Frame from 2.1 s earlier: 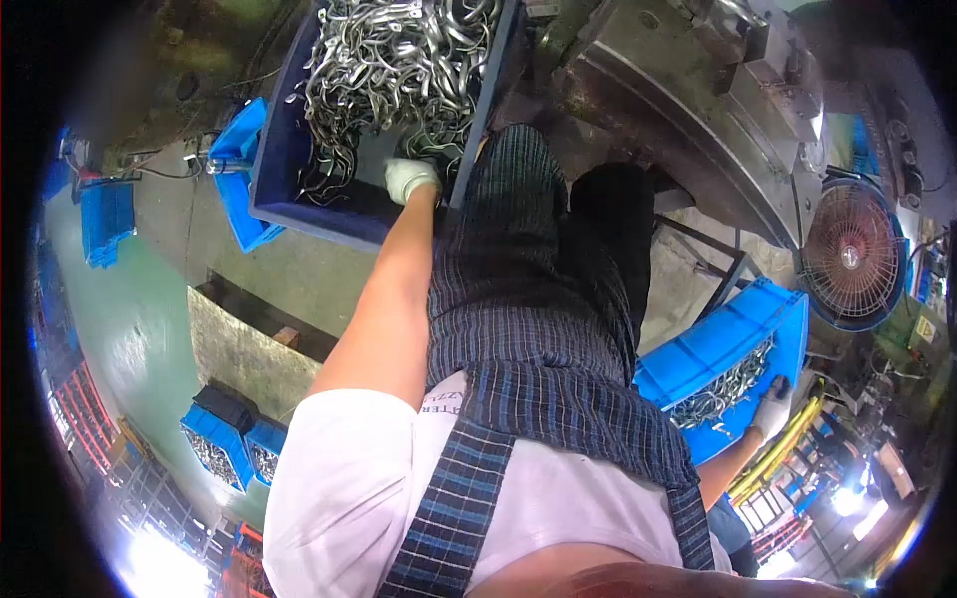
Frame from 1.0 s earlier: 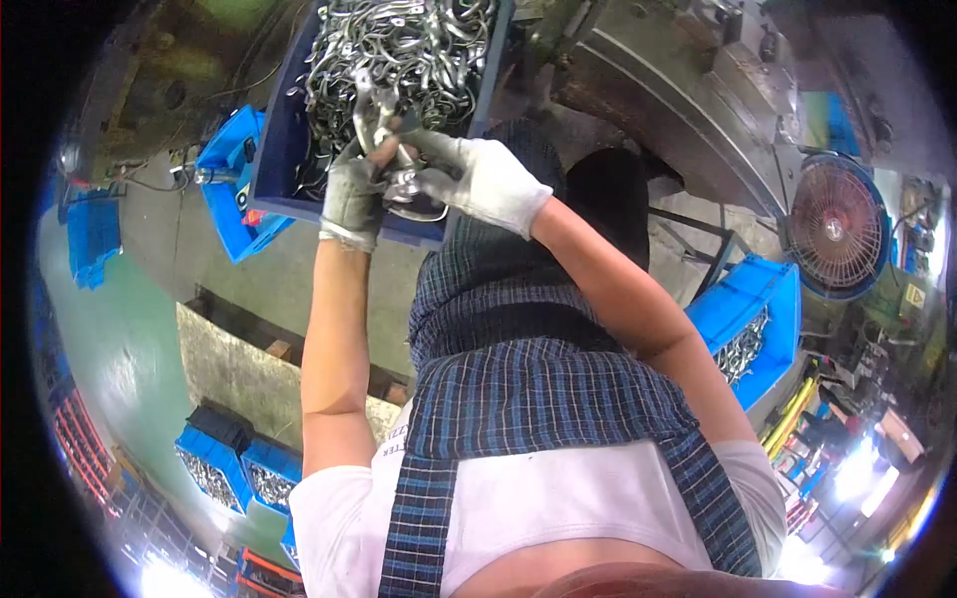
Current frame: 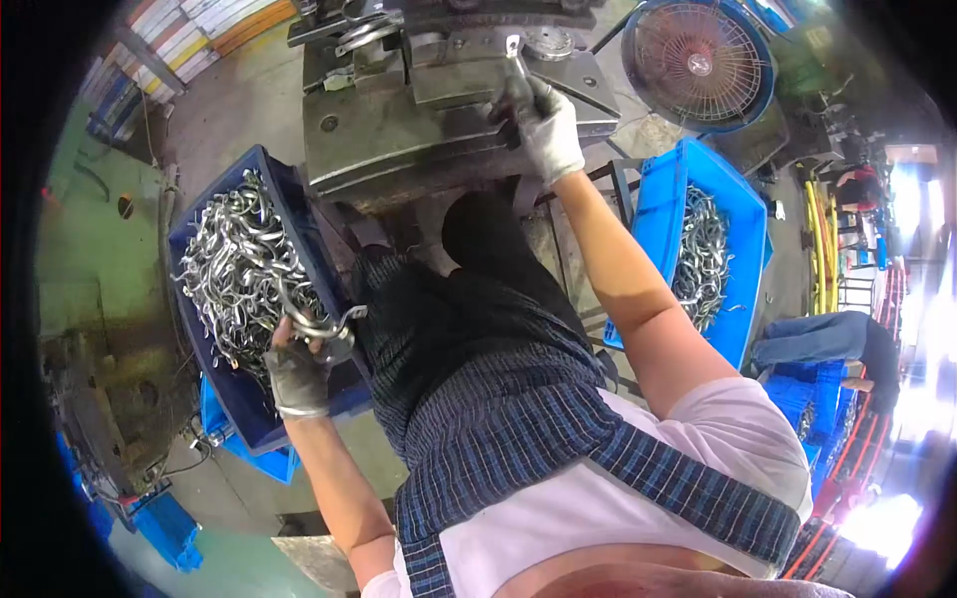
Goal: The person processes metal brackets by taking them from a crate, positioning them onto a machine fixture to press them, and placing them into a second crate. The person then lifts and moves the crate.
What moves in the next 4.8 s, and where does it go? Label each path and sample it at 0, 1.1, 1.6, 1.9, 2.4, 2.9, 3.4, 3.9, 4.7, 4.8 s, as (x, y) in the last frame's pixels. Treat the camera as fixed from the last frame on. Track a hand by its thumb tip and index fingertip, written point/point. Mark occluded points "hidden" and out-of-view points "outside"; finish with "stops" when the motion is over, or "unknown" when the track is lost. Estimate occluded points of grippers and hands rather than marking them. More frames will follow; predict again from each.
bunch of curved metal brackets: (516, 82) (516, 105) (512, 112) (452, 256) (508, 119) (510, 116) (421, 300) (492, 252) (513, 108) (515, 111)
handful of curved metal brackets: (317, 323) (361, 279) (365, 277) (367, 248) (395, 290) (376, 303) hidden hidden hidden hidden
left hand: (284, 324)/(299, 313) (363, 280)/(372, 281) (360, 279)/(372, 275) (377, 255)/(381, 250) (360, 261)/(372, 250) (328, 283)/(340, 266) (317, 275)/(346, 248) (326, 330)/(332, 338) (318, 309)/(326, 316) (318, 311)/(325, 316)
right hand: (507, 97)/(509, 85) (516, 108)/(504, 102) (504, 108)/(499, 104) (458, 224)/(424, 205) (519, 103)/(512, 91) (513, 112)/(511, 98) (430, 294)/(406, 279) (495, 240)/(475, 231) (524, 95)/(515, 98) (523, 97)/(515, 96)

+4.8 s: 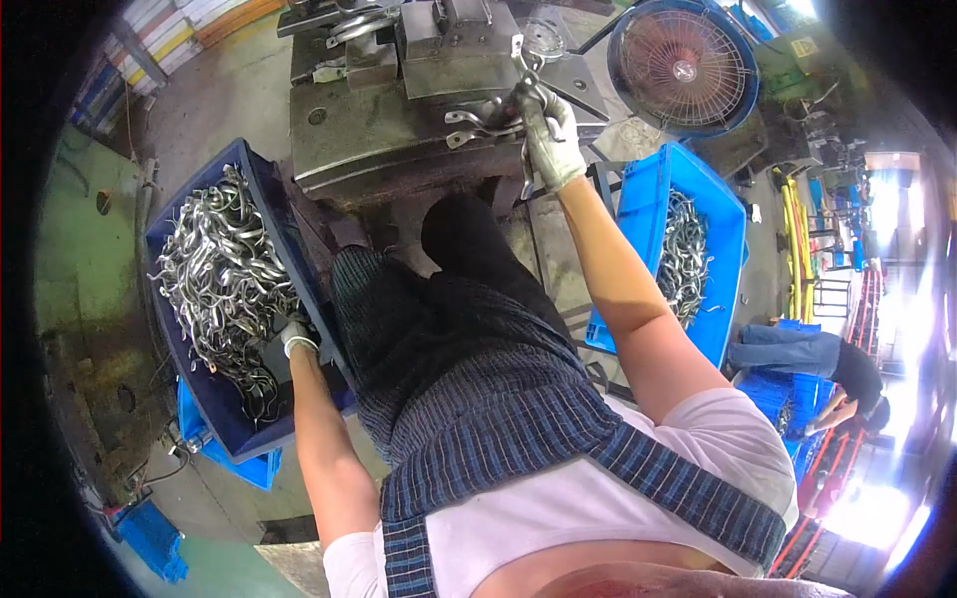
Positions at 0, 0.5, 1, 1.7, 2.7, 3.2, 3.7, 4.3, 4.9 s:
bunch of curved metal brackets: (511, 111) (538, 145) (536, 181) (292, 358) (514, 116) (524, 196) (477, 205) (510, 126) (536, 231)
handful of curved metal brackets: hidden hidden (292, 314) (272, 410) (325, 321) (315, 303) (359, 265) (340, 281) (310, 255)
left hand: (297, 312)/(304, 318) (303, 318)/(300, 321) (289, 321)/(294, 319) (251, 408)/(263, 402) (308, 319)/(310, 303) (326, 292)/(331, 296) (345, 247)/(379, 252) (336, 284)/(343, 278) (341, 275)/(336, 266)
right hand: (521, 96)/(511, 95) (536, 139)/(544, 118) (556, 157)/(552, 120) (272, 368)/(276, 368) (525, 104)/(522, 89) (521, 178)/(510, 154) (487, 199)/(489, 157) (516, 110)/(513, 97) (531, 216)/(526, 178)

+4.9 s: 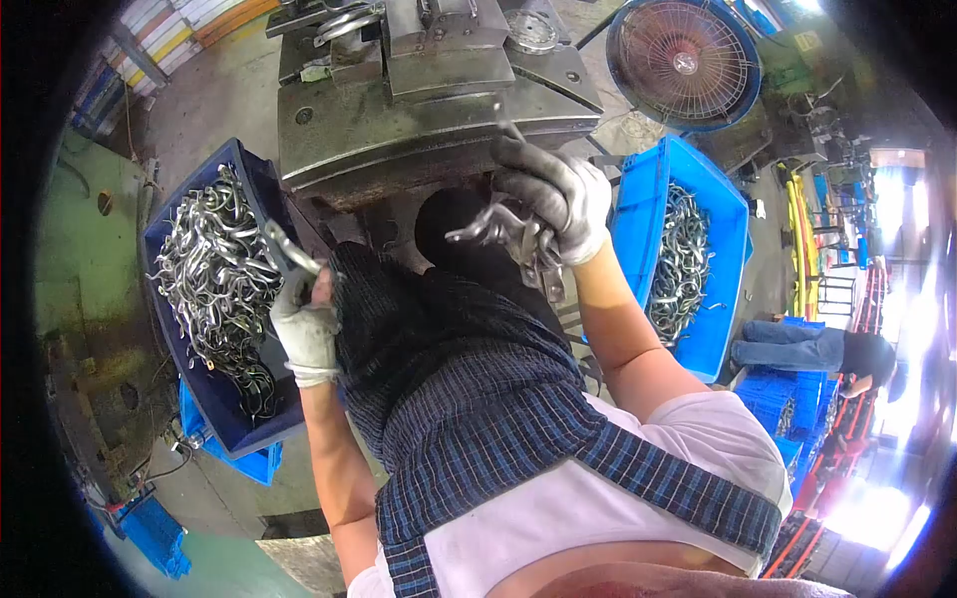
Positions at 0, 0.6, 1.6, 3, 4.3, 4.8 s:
dark blue crate of metal brackets: (232, 292) (232, 292) (232, 292) (232, 292) (232, 292) (255, 324)
bunch of curved metal brackets: (516, 227) (456, 245) (497, 126) hidden hidden hidden
left hand: (326, 273)/(322, 264) (419, 230)/(422, 207) (401, 267)/(393, 263) (371, 451)/(371, 453) (297, 457)/(299, 453) (280, 421)/(277, 428)
right hand: (512, 212)/(505, 173) (448, 231)/(440, 195) (502, 116)/(504, 94) (469, 280)/(470, 268) (305, 302)/(311, 263) (286, 304)/(293, 284)

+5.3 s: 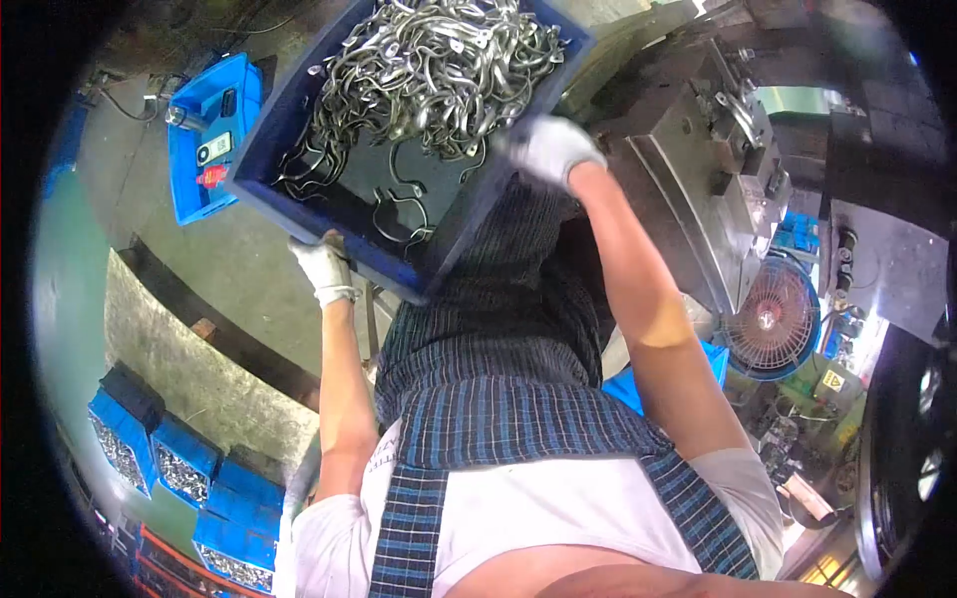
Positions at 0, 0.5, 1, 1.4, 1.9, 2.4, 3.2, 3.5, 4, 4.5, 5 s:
dark blue crate of metal brackets: (411, 127) (399, 139) (392, 137) (397, 107) (383, 120) (362, 125) (375, 140) (388, 131) (357, 132) (391, 121) (391, 130)
left hand: (328, 233)/(306, 224) (338, 229)/(310, 222) (322, 243)/(297, 241) (304, 226)/(288, 214) (274, 236)/(263, 220) (208, 150)/(202, 156) (220, 60)/(205, 59) (211, 118)/(170, 124) (291, 214)/(270, 200) (279, 151)/(252, 141) (601, 386)/(629, 338)
right hand: (495, 138)/(527, 146) (568, 160)/(586, 133) (526, 30)/(553, 34) (528, 2)/(540, 2) (535, 46)/(549, 46) (516, 122)/(539, 124) (441, 262)/(471, 213) (511, 154)/(532, 116) (496, 86)/(506, 86) (520, 150)/(532, 151) (763, 333)/(774, 308)

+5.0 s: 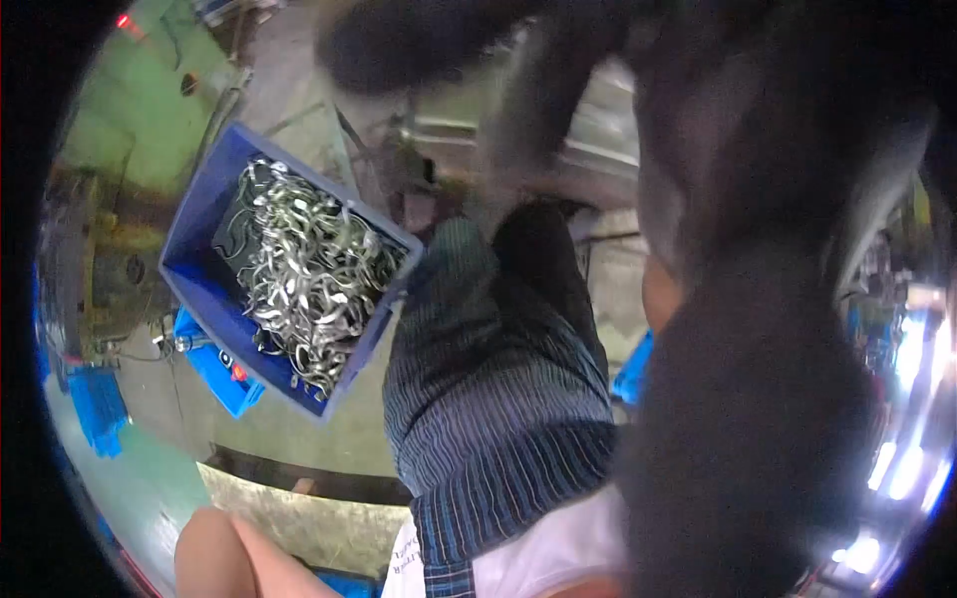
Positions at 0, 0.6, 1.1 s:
left hand: (337, 407)/(345, 350) (484, 426)/(497, 391) (318, 445)/(315, 413)
right hand: (663, 189)/(665, 147) (800, 222)/(814, 214) (907, 255)/(928, 251)

